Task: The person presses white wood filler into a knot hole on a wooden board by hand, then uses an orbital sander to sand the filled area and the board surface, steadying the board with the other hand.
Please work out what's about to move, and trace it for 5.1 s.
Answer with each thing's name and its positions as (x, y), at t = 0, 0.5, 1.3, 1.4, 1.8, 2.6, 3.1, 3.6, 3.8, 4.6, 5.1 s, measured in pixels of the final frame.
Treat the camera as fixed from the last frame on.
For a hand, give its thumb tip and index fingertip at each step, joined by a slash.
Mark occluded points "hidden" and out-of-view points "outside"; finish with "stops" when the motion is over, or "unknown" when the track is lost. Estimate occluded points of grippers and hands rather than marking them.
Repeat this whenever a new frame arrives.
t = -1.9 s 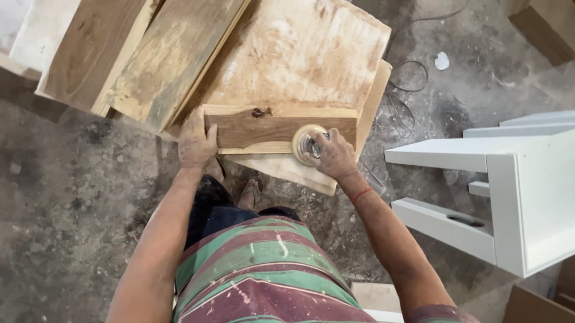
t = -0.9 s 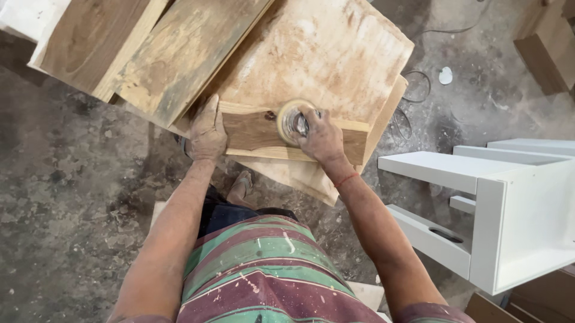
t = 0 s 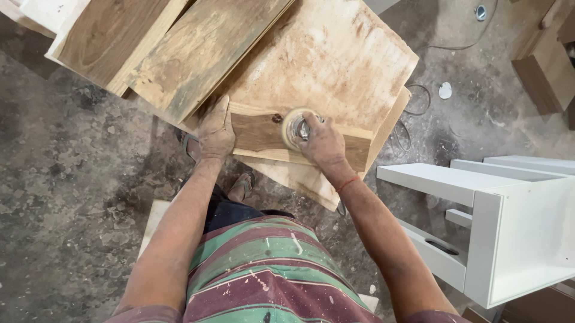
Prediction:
orbital sander with round yellow pad: (304, 130) (306, 128) (273, 128) (277, 128) (322, 129) (313, 132) (308, 121) (288, 122) (279, 122) (292, 120) (308, 122)
right hand: (293, 141)/(306, 115) (295, 138)/(309, 113) (265, 138)/(273, 113) (269, 136)/(278, 113) (310, 134)/(330, 113) (300, 139)/(314, 116) (296, 128)/(311, 105) (278, 129)/(292, 108) (267, 133)/(279, 108) (280, 129)/(294, 106) (295, 130)/(313, 107)

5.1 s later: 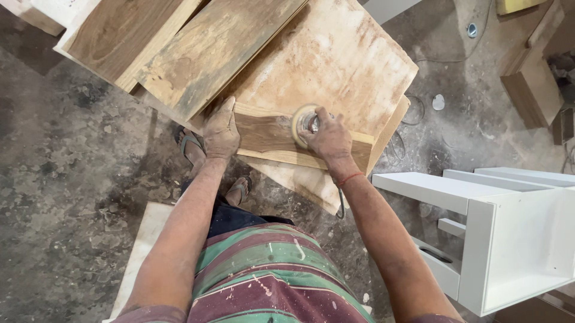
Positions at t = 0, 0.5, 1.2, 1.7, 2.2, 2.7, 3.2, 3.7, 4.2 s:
orbital sander with round yellow pad: (312, 126) (311, 133) (307, 131) (296, 130) (299, 130) (314, 132) (292, 128) (291, 149) (301, 134)
right hand: (300, 132)/(318, 111) (299, 142)/(315, 120) (295, 140)/(309, 116) (284, 140)/(297, 116) (289, 140)/(300, 116) (301, 140)/(317, 118) (281, 137)/(294, 114) (283, 161)/(293, 134) (291, 143)/(305, 120)

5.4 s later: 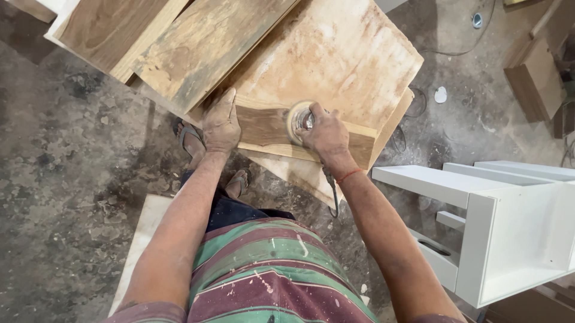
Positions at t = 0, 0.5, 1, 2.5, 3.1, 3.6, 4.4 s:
orbital sander with round yellow pad: (307, 122) (300, 110) (287, 101) (293, 120) (327, 123) (315, 132) (305, 124)
right hand: (296, 133)/(313, 109) (288, 120)/(303, 96) (276, 111)/(292, 86) (281, 128)/(298, 105) (313, 126)/(335, 110) (303, 138)/(319, 119) (293, 132)/(310, 111)

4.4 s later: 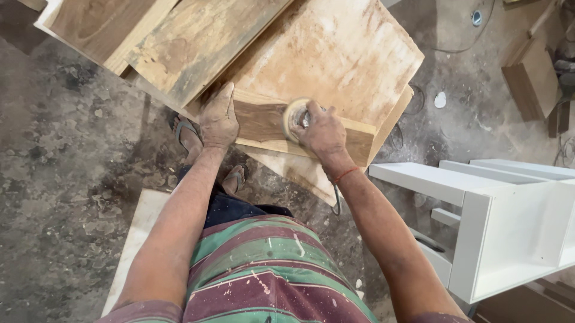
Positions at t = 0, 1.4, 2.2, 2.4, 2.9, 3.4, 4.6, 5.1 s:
orbital sander with round yellow pad: (304, 120) (306, 112) (282, 114) (285, 119) (299, 129) (281, 112) (300, 116) (294, 117)
right hand: (291, 128)/(309, 107) (296, 121)/(313, 101) (275, 123)/(285, 100) (277, 131)/(288, 107) (289, 141)/(303, 121) (271, 123)/(284, 98) (288, 126)/(306, 103) (284, 125)/(303, 106)

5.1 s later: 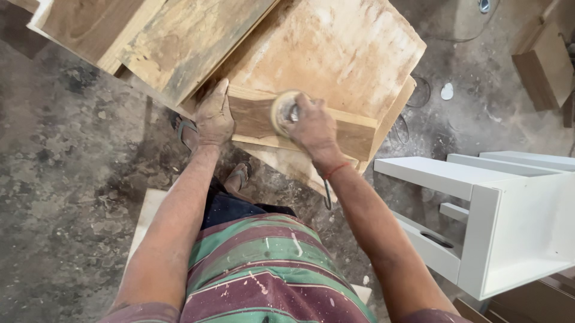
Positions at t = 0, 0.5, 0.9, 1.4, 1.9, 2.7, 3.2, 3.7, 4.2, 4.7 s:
orbital sander with round yellow pad: (292, 112) (265, 101) (233, 100) (237, 122) (242, 97) (230, 125) (273, 132) (321, 138) (274, 123) (237, 118)
left hand: (225, 94)/(227, 80) (198, 144)/(200, 134) (197, 148)/(205, 143) (197, 151)/(204, 146) (209, 141)/(215, 135) (180, 141)/(208, 137) (223, 135)/(210, 120) (225, 119)/(219, 106) (204, 128)/(207, 121) (199, 144)/(211, 142)
right hand: (282, 121)/(301, 100) (253, 109)/(264, 82) (222, 112)/(228, 86) (227, 135)/(233, 111) (233, 109)/(240, 80) (220, 138)/(222, 117) (265, 146)/(271, 125) (310, 145)/(329, 123) (266, 136)/(274, 110) (229, 136)/(229, 115)

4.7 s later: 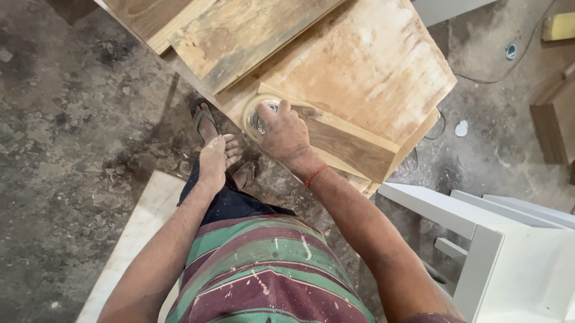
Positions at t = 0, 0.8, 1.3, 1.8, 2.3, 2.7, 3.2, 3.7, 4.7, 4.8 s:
orbital sander with round yellow pad: (266, 118) (258, 109) (264, 114) (284, 100) (328, 115) (365, 138) (352, 132) (317, 117) (384, 138) (389, 142)
left hand: (221, 135)/(232, 136) (210, 131)/(238, 135) (218, 131)/(239, 136) (241, 130)/(235, 133) (270, 116)/(265, 89) (281, 99)/(280, 81) (272, 92)/(273, 77) (263, 92)/(270, 79) (275, 97)/(271, 79) (275, 97)/(271, 79)
right hand: (255, 133)/(259, 113) (248, 115)/(257, 97) (251, 128)/(264, 108) (272, 106)/(287, 86) (314, 120)/(335, 103) (355, 136)/(380, 128) (341, 133)/(365, 124) (306, 122)/(324, 107) (374, 137)/(398, 130) (379, 139)/(403, 133)

